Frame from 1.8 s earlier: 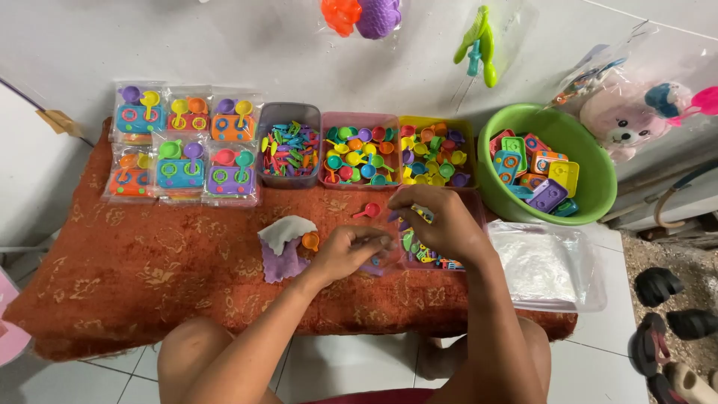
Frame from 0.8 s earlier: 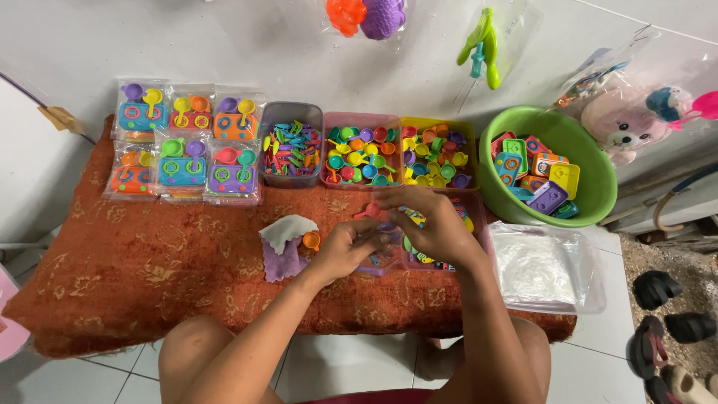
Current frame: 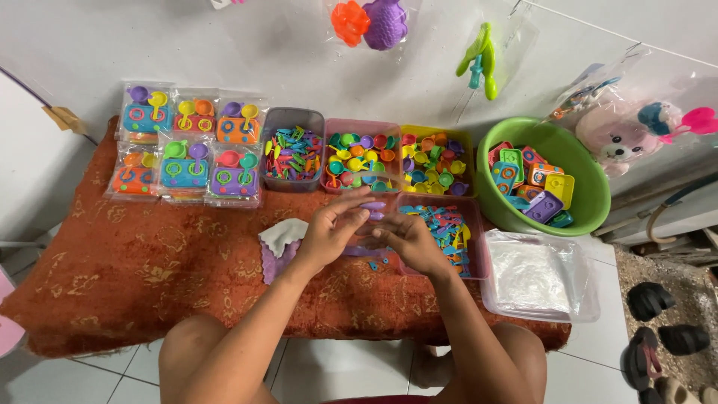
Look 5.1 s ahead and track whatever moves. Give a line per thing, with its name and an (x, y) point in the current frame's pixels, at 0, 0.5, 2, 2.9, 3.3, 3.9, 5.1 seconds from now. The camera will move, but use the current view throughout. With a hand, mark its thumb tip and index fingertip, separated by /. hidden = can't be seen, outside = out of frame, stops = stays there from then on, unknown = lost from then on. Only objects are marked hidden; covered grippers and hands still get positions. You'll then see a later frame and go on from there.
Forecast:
clear plastic bag: (369, 215) (415, 196) (385, 200) (382, 186) (382, 180) (385, 181) (387, 189)
purple toy stove: (363, 250) (380, 247) (384, 249) (383, 242) stops
small purple toy utensils: (374, 210) (415, 191) (389, 225) (382, 219) (382, 214) (384, 218) hidden
left hand: (369, 214)/(375, 198) (378, 249)/(388, 228) (372, 244)/(385, 229) (375, 232)/(385, 222) (365, 231)/(374, 228) (375, 230)/(383, 222) (364, 225)/(378, 212)
right hand: (371, 232)/(366, 222) (418, 208)/(411, 194) (403, 217)/(401, 212) (395, 215)/(400, 222) (395, 211)/(401, 214) (397, 209)/(397, 209) (389, 221)/(392, 218)

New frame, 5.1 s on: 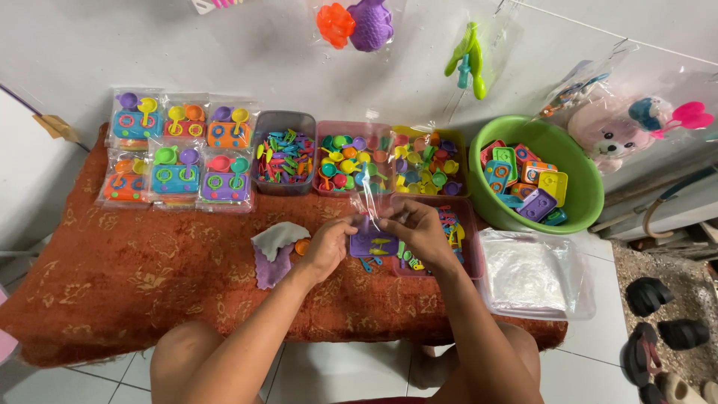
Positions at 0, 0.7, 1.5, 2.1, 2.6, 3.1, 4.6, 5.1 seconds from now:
clear plastic bag: (379, 191) (373, 191) (358, 193) (373, 200) (373, 198) (366, 186) (367, 195) (361, 204)
purple toy stove: (374, 242) (372, 239) (369, 233) (369, 240) (371, 236) (369, 219) (367, 223) (366, 237)
left hand: (356, 228)/(371, 215) (355, 228)/(367, 214) (369, 220)/(364, 223) (362, 234)/(379, 222) (363, 247)/(380, 215) (355, 210)/(360, 207) (350, 216)/(362, 207) (362, 214)/(361, 194)
right hand: (381, 224)/(384, 220) (369, 241)/(376, 220) (365, 236)/(375, 212) (371, 229)/(379, 212) (375, 225)/(380, 211) (379, 217)/(404, 180) (369, 221)/(378, 197) (376, 218)/(378, 215)

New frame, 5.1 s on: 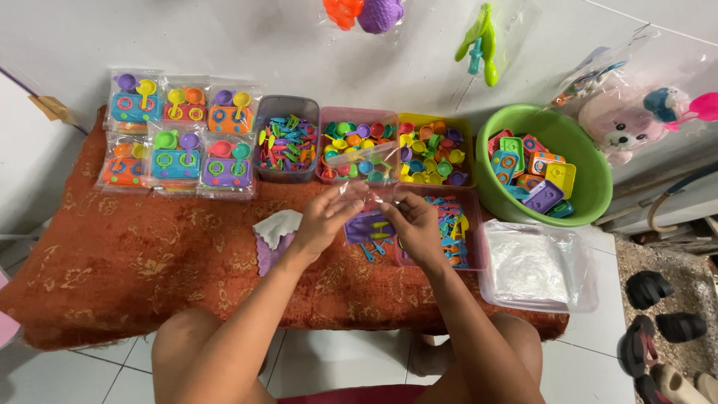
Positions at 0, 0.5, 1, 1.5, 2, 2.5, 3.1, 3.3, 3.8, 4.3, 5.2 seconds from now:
clear plastic bag: (365, 193) (325, 190) (324, 188) (328, 192) (359, 212) (360, 229) (363, 235) stops
purple toy stove: (369, 227) (332, 220) (330, 225) (332, 231) (357, 246) (351, 271) stops
bunch of blue toy utensils: (375, 248) (372, 236) (351, 262) (374, 241) (387, 220) (388, 220) (402, 196) (395, 201) (390, 207) stops
left hand: (366, 203)/(365, 183) (317, 171)/(331, 170) (314, 165)/(328, 164) (326, 175)/(337, 166) (363, 223)/(374, 197) (361, 211)/(373, 203) (379, 228)/(385, 210) (383, 233)/(387, 212) (380, 234)/(386, 217) (371, 224)/(380, 217) (370, 222)/(380, 208)
right hand: (379, 207)/(382, 205) (370, 264)/(367, 249) (365, 281)/(359, 269) (380, 240)/(373, 238) (396, 214)/(395, 212) (397, 215)/(397, 211) (416, 191)/(419, 180) (410, 193)/(412, 181) (400, 201)/(401, 187) stops

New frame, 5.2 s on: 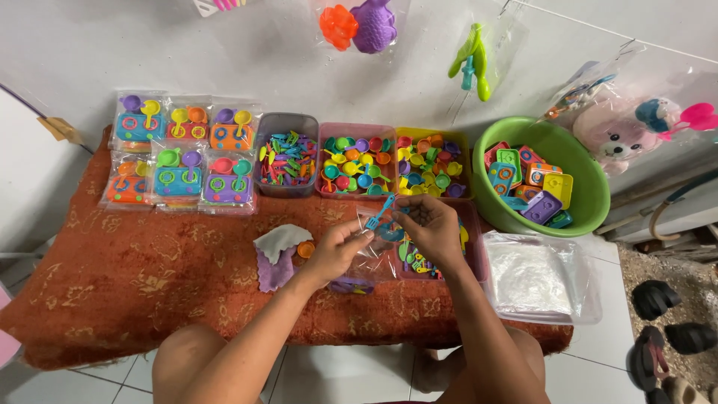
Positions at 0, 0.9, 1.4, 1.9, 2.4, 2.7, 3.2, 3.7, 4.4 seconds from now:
clear plastic bag: (368, 249) (365, 246) (361, 241) (385, 219) (409, 228) (398, 213) (388, 209) (380, 210) (379, 216)
purple toy stove: (351, 285) (352, 284) (349, 278) (365, 265) (379, 282) (379, 269) (379, 264) stops
bunch of blue toy utensils: (385, 221) (372, 236) (368, 226) (393, 211) (397, 254) (392, 243) (387, 235) (382, 233) (381, 231)
left hand: (369, 236)/(379, 222) (364, 232)/(377, 219) (360, 216)/(368, 191) (374, 268)/(382, 240) (379, 275)/(386, 261) (379, 263)/(385, 255) (386, 265)/(386, 251) (382, 256)/(380, 241) (376, 254)/(379, 240)
right hand: (395, 217)/(398, 205) (380, 225)/(371, 213) (370, 232)/(371, 212) (397, 214)/(401, 209) (419, 196)/(412, 194) (403, 217)/(401, 209) (384, 232)/(390, 227) (394, 225)/(394, 219) (399, 221)/(401, 216)

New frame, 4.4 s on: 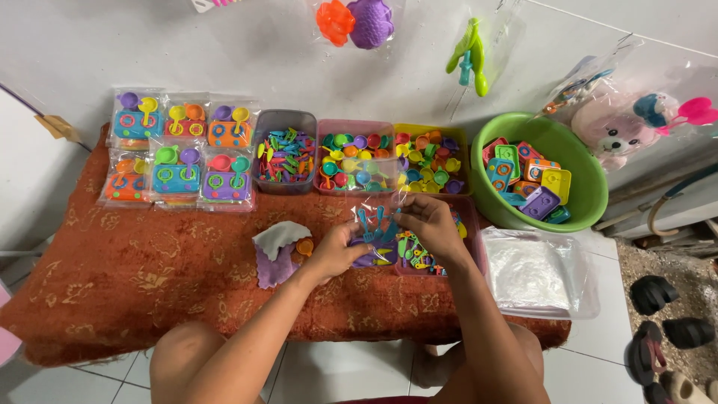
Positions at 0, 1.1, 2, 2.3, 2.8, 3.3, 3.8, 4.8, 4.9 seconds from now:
bunch of blue toy utensils: (378, 226) (378, 223) (374, 228) (374, 228) (373, 229) (374, 230) (375, 231) (375, 242) (375, 242)
left hand: (373, 248)/(376, 235) (358, 238)/(368, 231) (359, 228)/(364, 229) (361, 226)/(364, 231) (361, 223)/(362, 231) (360, 228)/(366, 228) (366, 251)/(373, 239) (373, 228)/(379, 221) (375, 227)/(380, 224)

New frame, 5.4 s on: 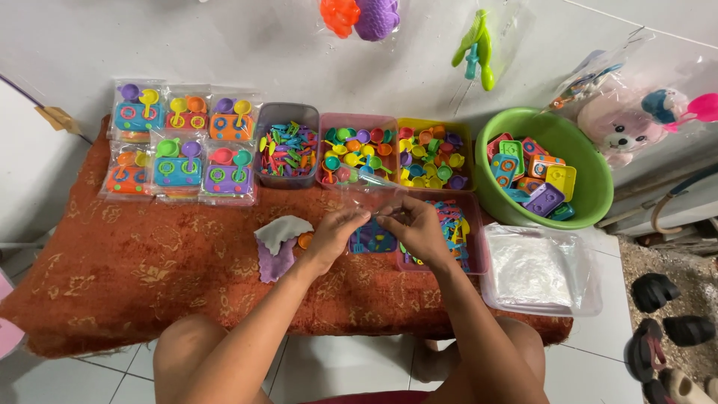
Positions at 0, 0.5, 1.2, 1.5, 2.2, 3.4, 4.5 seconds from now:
clear plastic bag: (372, 211) (353, 216) (345, 216) (336, 232) (333, 223) (366, 238) (361, 236)
purple toy stove: (372, 239) (350, 245) (341, 262) (337, 266) (328, 248) (361, 267) (358, 264)
bunch of blue toy utensils: (371, 237) (350, 243) (343, 258) (335, 263) (326, 244) hidden hidden
red toy pan: (367, 210) (367, 210) (367, 210) (367, 210) hidden (424, 193) (383, 217)
left hand: (370, 214)/(376, 215) (344, 189)/(354, 184) (342, 217)/(324, 164) (342, 198)/(346, 191) (340, 200)/(345, 192) (382, 233)/(386, 216) (381, 222)/(379, 200)
right hand: (379, 223)/(383, 214) (361, 229)/(368, 200) (357, 233)/(343, 234) (351, 257)/(338, 233) (354, 224)/(361, 222) (440, 187)/(433, 190) (386, 216)/(385, 206)

